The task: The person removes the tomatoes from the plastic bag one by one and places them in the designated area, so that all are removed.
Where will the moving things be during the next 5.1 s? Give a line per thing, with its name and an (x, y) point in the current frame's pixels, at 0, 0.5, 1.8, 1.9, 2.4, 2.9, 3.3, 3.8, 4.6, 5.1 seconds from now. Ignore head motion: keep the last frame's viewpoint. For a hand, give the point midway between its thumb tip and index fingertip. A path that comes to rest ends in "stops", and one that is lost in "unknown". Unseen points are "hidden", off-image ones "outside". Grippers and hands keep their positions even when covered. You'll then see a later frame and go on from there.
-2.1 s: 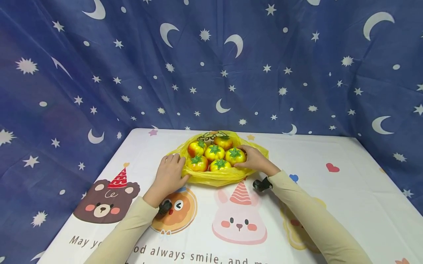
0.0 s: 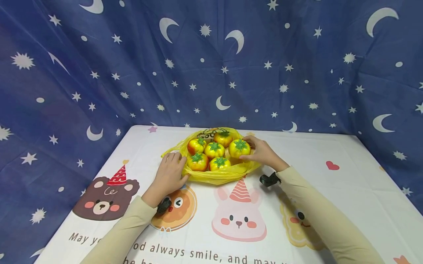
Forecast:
yellow-red tomato: (239, 149) (241, 146) (253, 141) (255, 141) (266, 138) (279, 132) (288, 131) (295, 130) (294, 137) (294, 141)
right hand: (240, 149) (242, 145) (255, 141) (258, 140) (268, 138) (282, 132) (291, 130) (298, 129) (297, 135) (297, 140)

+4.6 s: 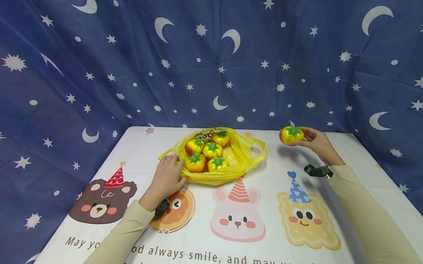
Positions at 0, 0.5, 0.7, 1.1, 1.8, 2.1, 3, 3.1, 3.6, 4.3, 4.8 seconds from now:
yellow-red tomato: (291, 136) (291, 140) (291, 141) (293, 143) (294, 146) stops
right hand: (295, 134) (295, 139) (294, 140) (296, 142) (297, 145) (297, 145) (299, 147) (299, 147) (298, 146) (302, 147) (308, 144)

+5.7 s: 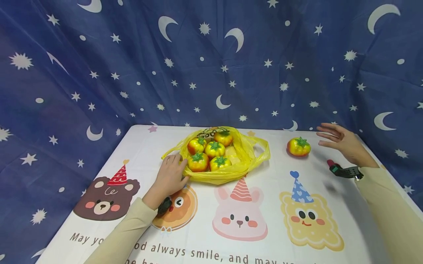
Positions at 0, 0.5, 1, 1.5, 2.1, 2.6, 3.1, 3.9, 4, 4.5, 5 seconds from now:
left hand: (187, 169) (187, 169) (187, 169) (187, 167) (197, 178) (197, 185) (197, 176) (184, 167) (183, 166) stops
right hand: (318, 133) (306, 129) (285, 130) (263, 133) (241, 140) (226, 150) (223, 154) (222, 161) (221, 162) stops

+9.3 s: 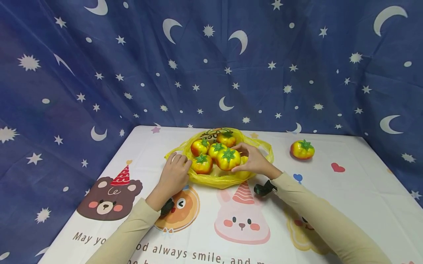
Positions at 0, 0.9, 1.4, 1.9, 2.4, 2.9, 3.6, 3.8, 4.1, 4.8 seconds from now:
yellow-red tomato: (229, 159) (240, 162) (252, 160) (262, 157) (277, 149) (295, 139) (309, 132) (312, 130) (315, 128) (322, 127)
right hand: (230, 160) (243, 162) (255, 159) (265, 157) (279, 148) (299, 139) (314, 133) (317, 131) (320, 130) (327, 128)

